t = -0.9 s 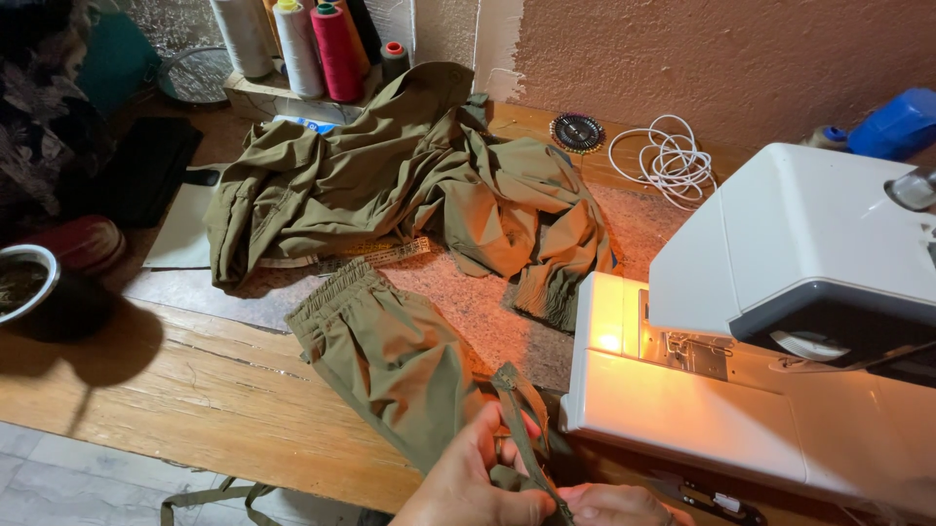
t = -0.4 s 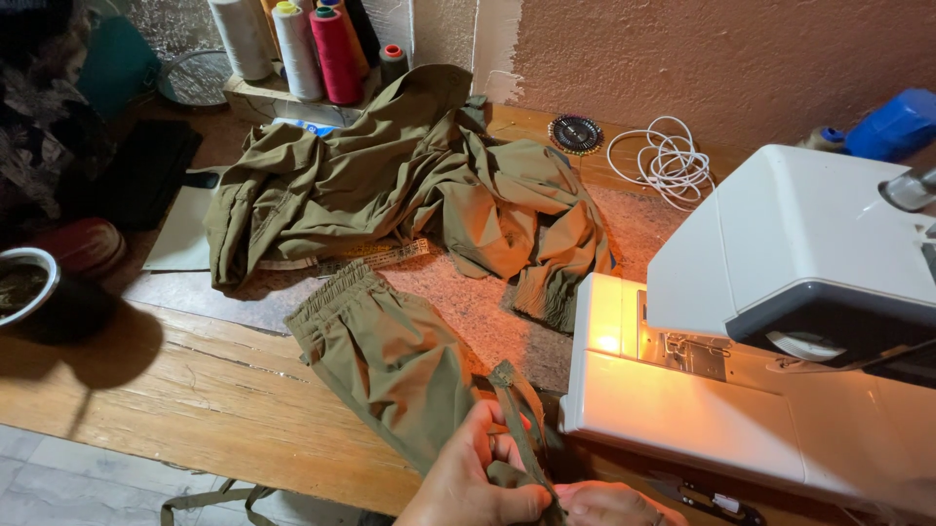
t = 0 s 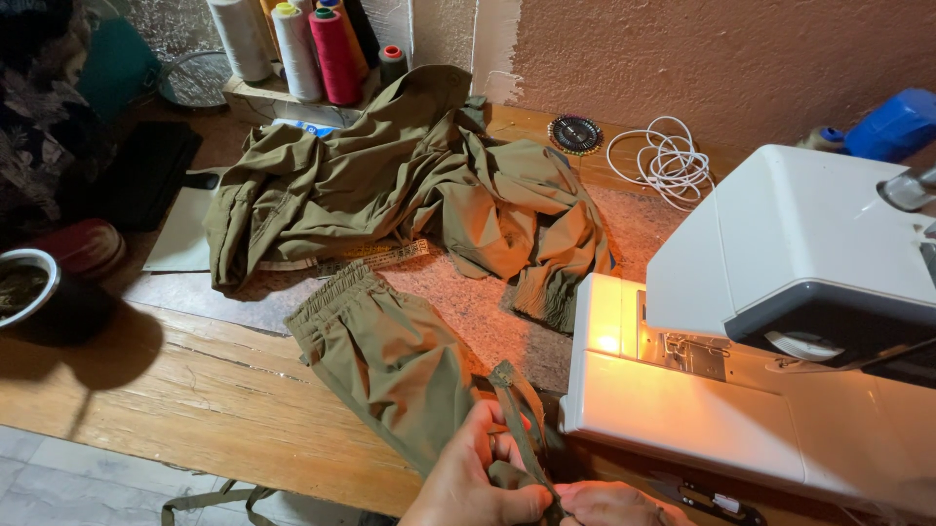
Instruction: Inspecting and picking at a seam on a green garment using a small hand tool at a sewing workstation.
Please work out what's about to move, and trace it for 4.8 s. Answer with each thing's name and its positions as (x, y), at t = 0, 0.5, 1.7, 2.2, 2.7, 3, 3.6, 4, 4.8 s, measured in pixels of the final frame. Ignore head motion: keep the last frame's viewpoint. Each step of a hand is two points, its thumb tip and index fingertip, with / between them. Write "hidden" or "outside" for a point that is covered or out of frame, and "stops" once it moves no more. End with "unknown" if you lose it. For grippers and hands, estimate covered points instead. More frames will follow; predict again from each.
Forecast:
small metal pin tool: hidden hidden (572, 515) (573, 521) outside (594, 522) (595, 515) stops
left hand: (546, 487)/(523, 442) (547, 481)/(519, 439) (543, 519)/(535, 462) (549, 517)/(546, 495) (551, 517)/(534, 491) (544, 519)/(524, 490) (551, 504)/(523, 486) (549, 500)/(513, 483) (553, 501)/(531, 461)
right hand: (606, 513)/(563, 506) (593, 500)/(572, 472) (590, 505)/(594, 496) (590, 509)/(594, 505) outside/(593, 487) outside/(594, 489) outside/(581, 497) (618, 495)/(586, 485) (609, 505)/(581, 480)

